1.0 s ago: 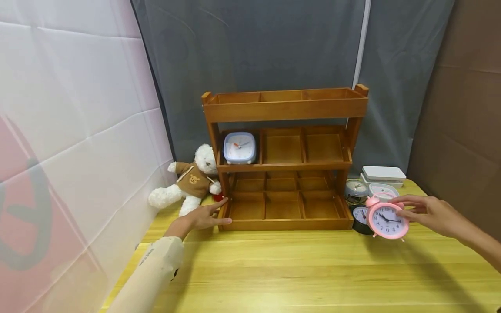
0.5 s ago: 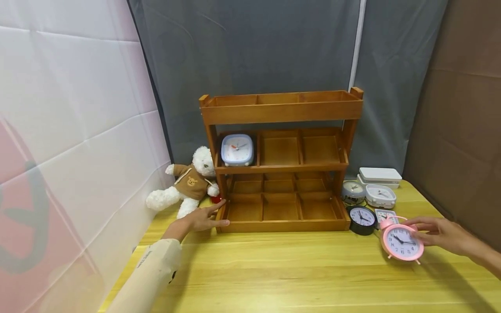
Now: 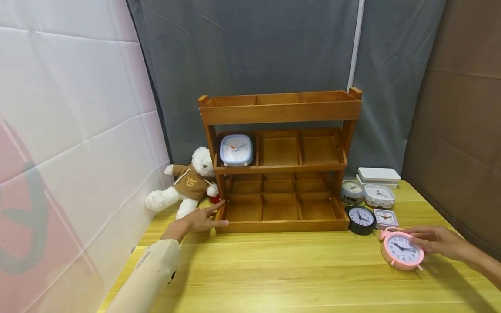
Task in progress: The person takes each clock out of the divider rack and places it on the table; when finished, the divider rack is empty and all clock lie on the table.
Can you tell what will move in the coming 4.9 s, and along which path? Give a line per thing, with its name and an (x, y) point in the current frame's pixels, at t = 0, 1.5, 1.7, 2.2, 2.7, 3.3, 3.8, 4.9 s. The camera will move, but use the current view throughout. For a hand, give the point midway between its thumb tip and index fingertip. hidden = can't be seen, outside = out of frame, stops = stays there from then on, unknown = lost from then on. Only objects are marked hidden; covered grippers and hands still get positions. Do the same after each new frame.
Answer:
pink twin-bell alarm clock: (402, 250) (397, 240) stops
right hand: (392, 238) (387, 219) (380, 212) (354, 195) (329, 185) (296, 169) (268, 158) (223, 154)

